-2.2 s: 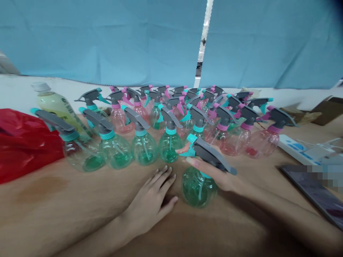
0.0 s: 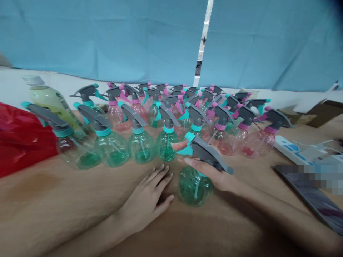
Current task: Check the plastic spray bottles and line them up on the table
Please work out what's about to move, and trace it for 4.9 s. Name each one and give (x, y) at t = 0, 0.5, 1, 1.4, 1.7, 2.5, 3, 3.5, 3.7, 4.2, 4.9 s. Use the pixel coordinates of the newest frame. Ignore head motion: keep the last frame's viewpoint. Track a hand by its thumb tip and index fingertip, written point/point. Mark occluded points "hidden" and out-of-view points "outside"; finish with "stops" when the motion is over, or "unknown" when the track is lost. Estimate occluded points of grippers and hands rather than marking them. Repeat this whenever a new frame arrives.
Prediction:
right hand: (187, 161)/(177, 148) (186, 160)/(178, 153) (186, 157)/(184, 161) (187, 157)/(182, 159) (186, 159)/(177, 151) (186, 160)/(179, 154) (186, 160)/(178, 153) (186, 160)/(179, 152) (186, 159)/(180, 155) (187, 158)/(187, 163) (186, 162)/(180, 155)

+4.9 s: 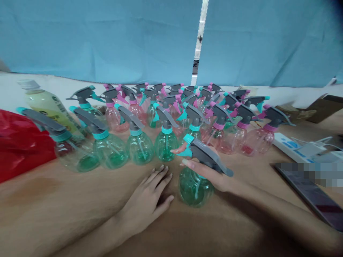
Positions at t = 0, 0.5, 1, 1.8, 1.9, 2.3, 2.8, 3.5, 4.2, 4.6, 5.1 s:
green spray bottle with grey and teal trigger: (197, 178) (197, 178) (197, 178) (199, 177) (198, 177) (201, 178) (204, 177) (202, 177) (134, 202) (21, 231) (20, 181)
left hand: (172, 197)/(173, 175) (171, 196)/(173, 175) (172, 196)/(173, 175) (171, 196)/(172, 174) (171, 196)/(172, 174) (171, 194)/(172, 173) (170, 192)/(172, 173) (175, 198)/(175, 172) (147, 221)/(134, 181) (64, 235)/(43, 202) (29, 191)/(17, 172)
right hand: (184, 164)/(178, 156) (185, 164)/(178, 156) (184, 164)/(178, 154) (185, 164)/(174, 149) (185, 165)/(176, 151) (184, 162)/(183, 160) (184, 162)/(183, 157) (184, 161)/(177, 149) (103, 193)/(103, 173) outside (12, 142)/(32, 117)

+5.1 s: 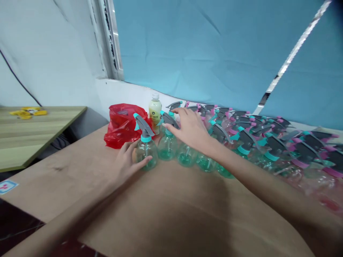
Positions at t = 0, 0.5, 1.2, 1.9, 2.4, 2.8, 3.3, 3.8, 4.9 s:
green spray bottle with grey and teal trigger: (146, 147) (145, 139) (147, 133) stops
green spray bottle with grey and teal trigger: (168, 141) (167, 143) (174, 167) (248, 198) (262, 206) (266, 193) (269, 196) (265, 193) (267, 193)
left hand: (150, 155)/(142, 141) (150, 144)/(141, 133) (179, 191)/(170, 160) (275, 234)/(256, 186) (291, 245)/(267, 190) (258, 226)/(243, 182) (254, 224)/(242, 189) (252, 221)/(239, 188) (250, 219)/(238, 187)
right hand: (165, 125)/(172, 112) (165, 121)/(170, 119) (178, 146)/(181, 144) (278, 214)/(265, 168) (284, 194)/(275, 179) (275, 171)/(266, 166) (277, 172)/(268, 177) (269, 172)/(264, 166) (271, 172)/(265, 166)

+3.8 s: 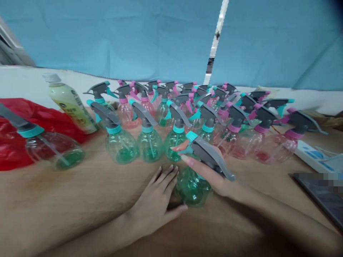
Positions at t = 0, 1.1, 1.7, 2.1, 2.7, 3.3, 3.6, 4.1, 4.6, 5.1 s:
right hand: (183, 161)/(180, 155) (184, 161)/(180, 155) (184, 162)/(180, 155) (185, 161)/(181, 156) (189, 159)/(188, 166) (189, 160)/(186, 159) (188, 162)/(184, 157) (187, 163)/(182, 156) (187, 165)/(182, 152) (190, 163)/(182, 149)

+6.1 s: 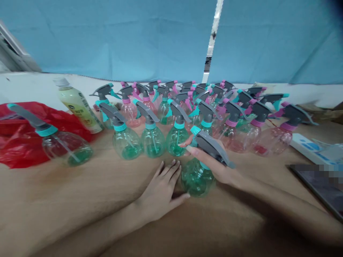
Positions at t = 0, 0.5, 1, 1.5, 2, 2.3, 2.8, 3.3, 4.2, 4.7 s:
right hand: (189, 151)/(185, 149) (190, 148)/(190, 154) (188, 151)/(182, 148) (188, 150)/(183, 147) (189, 151)/(182, 146) (189, 151)/(183, 148) (188, 150)/(184, 148) (190, 146)/(189, 153) (189, 150)/(183, 147) (188, 151)/(184, 147)

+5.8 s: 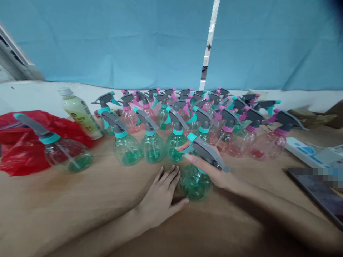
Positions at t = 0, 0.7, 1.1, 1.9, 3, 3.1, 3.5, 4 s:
green spray bottle with grey and teal trigger: (198, 173) (198, 173) (197, 173) (198, 175) (136, 200) (111, 209) (66, 198) (89, 158)
left hand: (189, 201)/(181, 175) (189, 201)/(181, 174) (188, 201)/(181, 174) (188, 201)/(181, 175) (153, 223)/(136, 179) (131, 221)/(108, 182) (84, 206)/(72, 182) (95, 168)/(79, 158)
right hand: (187, 157)/(182, 152) (189, 155)/(186, 157) (187, 157)/(183, 152) (186, 156)/(181, 152) (104, 191)/(110, 172) (62, 206)/(76, 178) (22, 216)/(49, 153) (91, 125)/(104, 111)

